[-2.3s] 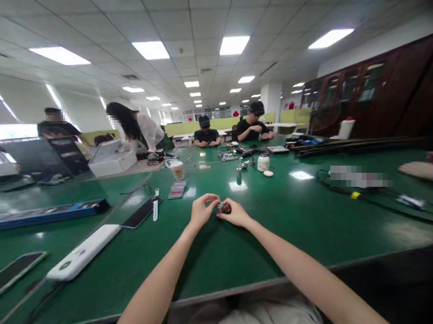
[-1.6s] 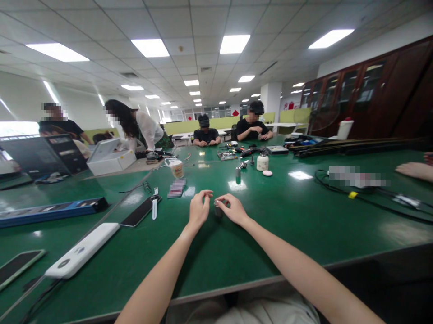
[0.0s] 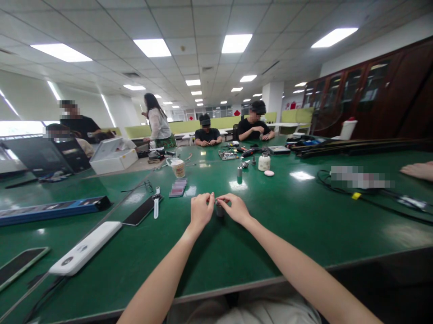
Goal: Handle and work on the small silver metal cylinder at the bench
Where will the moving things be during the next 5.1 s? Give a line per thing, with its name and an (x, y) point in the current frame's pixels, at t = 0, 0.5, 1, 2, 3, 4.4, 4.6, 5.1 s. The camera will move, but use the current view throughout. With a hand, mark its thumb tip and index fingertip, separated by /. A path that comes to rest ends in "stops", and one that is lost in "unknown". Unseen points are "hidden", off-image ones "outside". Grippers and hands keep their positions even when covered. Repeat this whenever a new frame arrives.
left hand: (213, 195)/(214, 204) (221, 201)/(220, 198) (211, 195)/(207, 188) (218, 200)/(218, 193) (214, 201)/(217, 192) (210, 203)/(217, 195) (211, 202)/(218, 195) (220, 200)/(217, 196)
right hand: (219, 201)/(216, 200) (224, 197)/(222, 202) (224, 204)/(219, 202) (226, 203)/(219, 201) (221, 201)/(219, 198) (218, 200)/(216, 199) (219, 199)/(217, 199) (229, 193)/(223, 192)

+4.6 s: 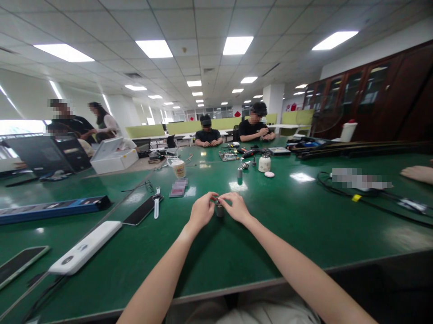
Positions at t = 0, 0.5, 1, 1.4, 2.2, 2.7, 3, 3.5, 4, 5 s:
left hand: (211, 203)/(218, 196) (220, 201)/(217, 196) (208, 205)/(206, 200) (211, 202)/(210, 197) (219, 201)/(221, 198) (219, 201)/(220, 197) (222, 202)/(219, 195) (214, 199)/(211, 192) (211, 207)/(210, 203) (218, 200)/(220, 198)
right hand: (219, 199)/(217, 199) (229, 194)/(224, 192) (239, 193)/(234, 200) (238, 193)/(234, 199) (236, 192)/(232, 198) (235, 193)/(230, 199) (234, 195)/(229, 201) stops

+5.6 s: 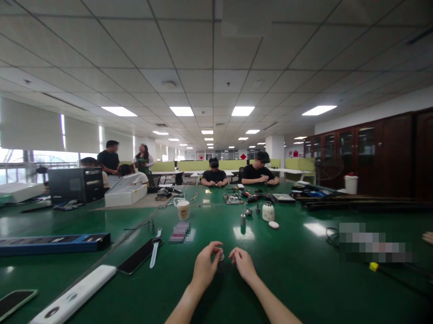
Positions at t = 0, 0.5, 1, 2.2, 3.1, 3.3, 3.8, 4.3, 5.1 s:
left hand: (219, 250)/(222, 245) (221, 253)/(221, 243) (208, 254)/(211, 251) (218, 252)/(223, 248) (205, 257)/(205, 250) (209, 251)/(209, 247) (221, 253)/(222, 245) (220, 251)/(221, 247) (220, 254)/(224, 248)
right hand: (235, 250)/(229, 257) (234, 252)/(228, 257) (234, 252)/(228, 258) (233, 257)/(225, 258) (219, 267)/(219, 259) stops

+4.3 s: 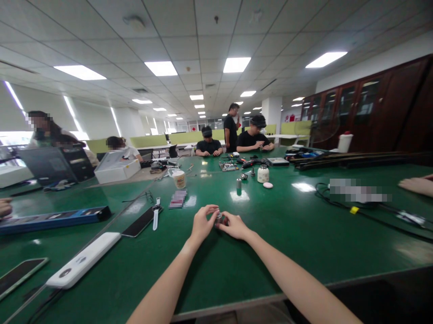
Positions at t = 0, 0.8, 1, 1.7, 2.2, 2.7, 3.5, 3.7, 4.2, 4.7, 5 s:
left hand: (217, 212)/(218, 208) (217, 214)/(221, 209) (217, 214)/(221, 210) (219, 213)/(218, 206) (207, 217)/(206, 212) (214, 211)/(213, 207) (218, 213)/(220, 209) stops

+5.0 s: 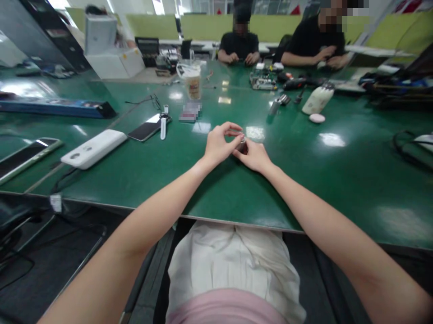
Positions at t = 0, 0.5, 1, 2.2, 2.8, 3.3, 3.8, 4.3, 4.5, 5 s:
left hand: (243, 137)/(242, 132) (231, 125)/(226, 120) (220, 137)/(220, 133) (241, 138)/(244, 128) (215, 133)/(213, 129) (229, 131)/(230, 129) (239, 135)/(240, 130) (240, 136)/(243, 132) (239, 136)/(242, 131) (236, 131)/(239, 130)

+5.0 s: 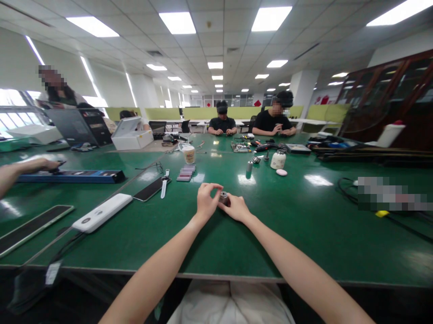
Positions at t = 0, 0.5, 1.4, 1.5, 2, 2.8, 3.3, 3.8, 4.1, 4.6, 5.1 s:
left hand: (220, 189)/(222, 188) (207, 189)/(206, 188) (211, 196)/(212, 193) (211, 196)/(213, 193) (219, 189)/(220, 188) (219, 190)/(224, 187) (222, 203)/(223, 183) (224, 204)/(224, 186) (225, 204)/(225, 188) (228, 205)/(228, 191) (229, 205)/(227, 192)
right hand: (218, 203)/(223, 201) (217, 203)/(224, 202) (218, 203)/(223, 202) (218, 203)/(223, 201) (218, 203)/(223, 201) (218, 206)/(223, 194) (223, 194)/(221, 191) (232, 187)/(231, 187) (235, 194)/(235, 194) (230, 189)/(229, 188) (225, 193)/(224, 193)

